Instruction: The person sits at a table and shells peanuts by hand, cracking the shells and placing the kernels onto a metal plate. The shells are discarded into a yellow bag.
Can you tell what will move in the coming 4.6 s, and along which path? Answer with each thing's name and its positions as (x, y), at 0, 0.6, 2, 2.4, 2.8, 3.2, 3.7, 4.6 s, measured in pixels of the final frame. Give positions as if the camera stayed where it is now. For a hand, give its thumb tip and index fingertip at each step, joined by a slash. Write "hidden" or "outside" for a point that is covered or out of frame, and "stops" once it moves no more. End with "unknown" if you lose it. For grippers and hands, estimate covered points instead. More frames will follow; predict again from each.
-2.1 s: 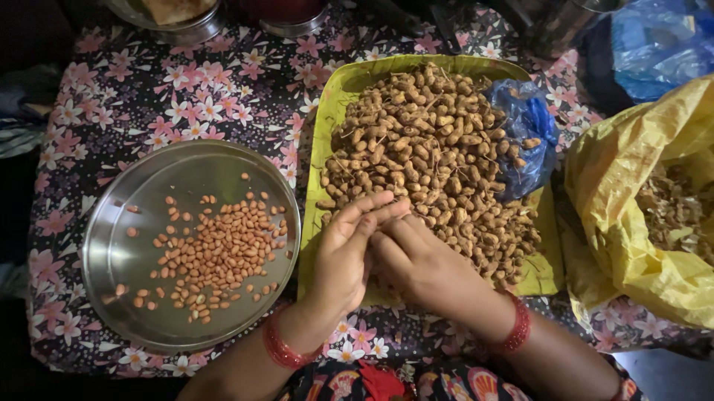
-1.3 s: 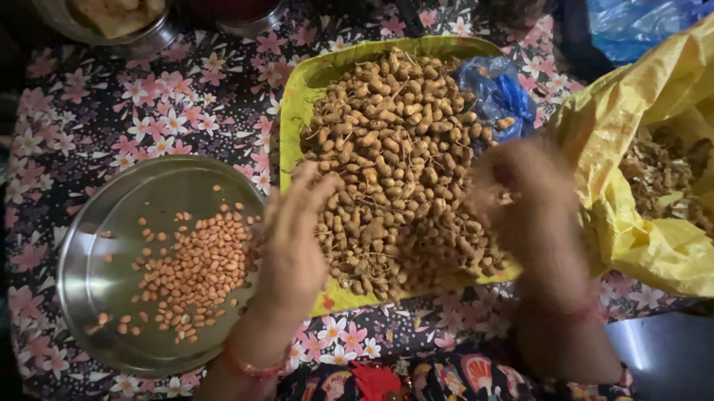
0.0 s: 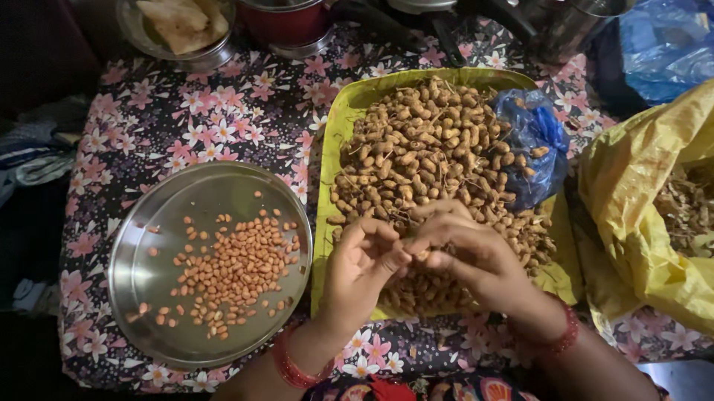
peanut pod: (421, 254) (419, 256) (394, 246) hidden hidden hidden hidden hidden
left hand: (402, 249)/(398, 234) (430, 271)/(421, 230) (378, 241)/(397, 234) (384, 242)/(404, 223) (374, 251)/(394, 211) (374, 247)/(389, 214) (231, 238)/(237, 202) (422, 267)/(414, 227)
right hand: (427, 264)/(415, 254) (426, 260)/(417, 249) (406, 263)/(402, 249) (418, 239)/(415, 220) (409, 269)/(396, 243) (405, 301)/(382, 251) (617, 170)/(636, 149) (435, 247)/(429, 232)

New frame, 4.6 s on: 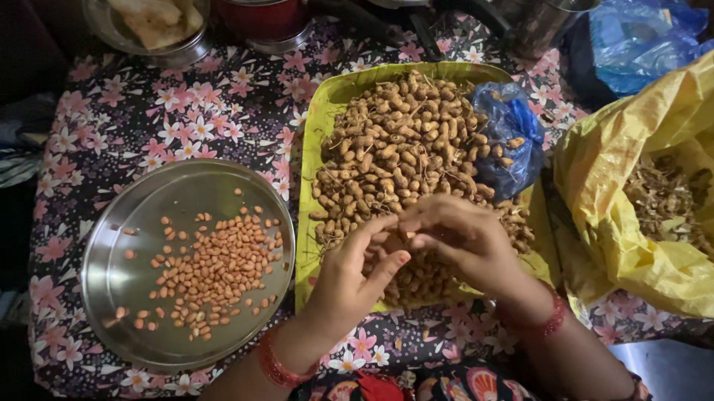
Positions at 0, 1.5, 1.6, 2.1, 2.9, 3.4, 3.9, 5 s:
left hand: (405, 259)/(397, 220) (368, 244)/(390, 216) (370, 248)/(390, 214) (230, 224)/(233, 197) (400, 253)/(396, 237) (399, 260)/(390, 253) (392, 251)/(392, 267) (387, 245)/(395, 260)
right hand: (418, 240)/(412, 225) (390, 264)/(377, 237) (395, 263)/(380, 228) (648, 149)/(653, 146) (411, 254)/(404, 239) (408, 257)/(402, 248) (399, 258)/(402, 252) (406, 246)/(400, 243)

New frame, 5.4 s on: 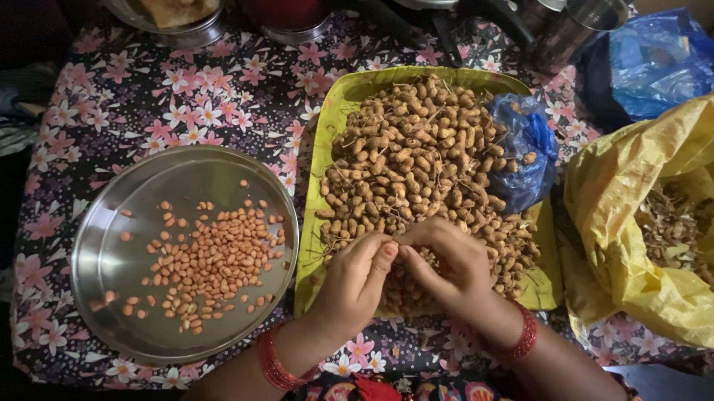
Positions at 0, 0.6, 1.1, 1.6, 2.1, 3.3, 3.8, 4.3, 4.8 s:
left hand: (393, 247)/(394, 253) (396, 263)/(398, 248) (390, 251)/(400, 260) (382, 242)/(397, 250) (393, 250)/(398, 249) (311, 227)/(331, 204) (319, 231)/(285, 211) (407, 265)/(408, 255) (405, 262)/(407, 240)
right hand: (406, 254)/(403, 241) (404, 258)/(403, 247) (408, 254)/(407, 240) (404, 257)/(401, 238) (409, 251)/(403, 240) (623, 188)/(629, 181) (463, 177)/(463, 161) (425, 257)/(412, 243) (413, 259)/(411, 250)

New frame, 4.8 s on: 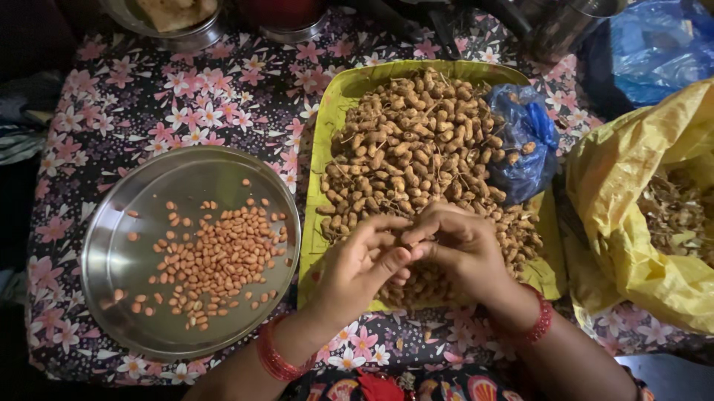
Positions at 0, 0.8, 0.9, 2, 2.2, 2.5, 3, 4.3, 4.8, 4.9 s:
peanut pod: hidden hidden hidden hidden hidden hidden (399, 227) hidden (390, 238) (387, 237)
left hand: (403, 254)/(405, 232) (388, 248)/(403, 214) (384, 244)/(405, 221) (237, 230)/(239, 189) (270, 226)/(260, 194) (359, 239)/(346, 208) (385, 240)/(378, 207) (384, 237)/(389, 212) (377, 231)/(394, 217) (372, 227)/(387, 212)
right hand: (411, 251)/(409, 242) (406, 245)/(401, 239) (406, 245)/(401, 236) (676, 156)/(700, 134) (505, 158)/(508, 139) (458, 152)/(461, 132) (410, 224)/(395, 214) (389, 239)/(390, 233) (394, 224)/(394, 222) (399, 220)/(398, 219)

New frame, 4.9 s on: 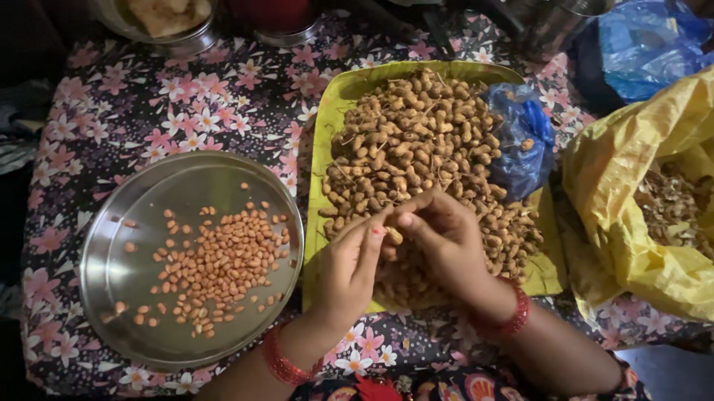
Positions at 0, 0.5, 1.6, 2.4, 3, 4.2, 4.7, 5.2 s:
peanut pod: (393, 235) (381, 225) (392, 234) (368, 226) hidden hidden hidden hidden
peanut pod: hidden hidden hidden hidden hidden hidden (424, 160) (390, 243)
left hand: (378, 225)/(392, 211) (369, 219)/(378, 198) (387, 236)/(396, 215) (362, 233)/(376, 204) (370, 235)/(384, 207) (320, 235)/(310, 209) (351, 238)/(348, 212) (386, 251)/(375, 237)
right hand: (404, 218)/(403, 217) (390, 236)/(390, 217) (396, 236)/(397, 226) (390, 236)/(384, 227) (421, 205)/(416, 201) (456, 145)/(443, 133) (438, 177)/(430, 165) (399, 257)/(392, 242)

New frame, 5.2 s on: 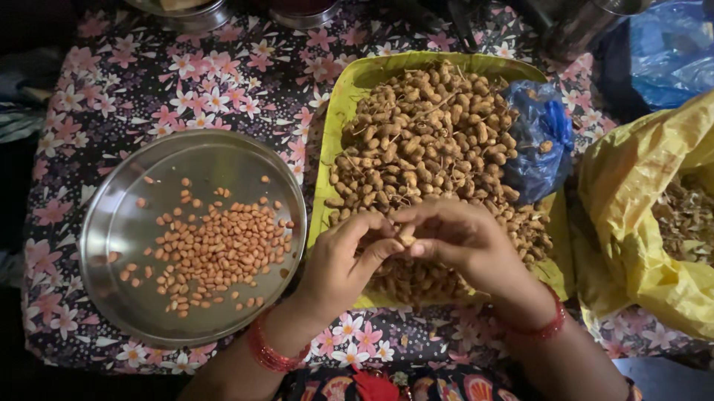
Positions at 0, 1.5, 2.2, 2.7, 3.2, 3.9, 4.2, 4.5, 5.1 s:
peanut pod: (405, 235) (390, 224) hidden hidden hidden hidden hidden hidden hidden
peanut pod: hidden hidden hidden hidden hidden hidden hidden (433, 214) (407, 239)
left hand: (400, 242)/(390, 229) (379, 224)/(400, 201) (362, 224)/(382, 209) (383, 241)/(400, 199) (251, 219)/(251, 176) (371, 244)/(374, 214) (374, 243)/(382, 217) (393, 246)/(388, 223) (391, 236)/(390, 222)
right hand: (413, 250)/(407, 235) (404, 224)/(401, 217) (388, 240)/(379, 224) (409, 221)/(404, 207) unknown

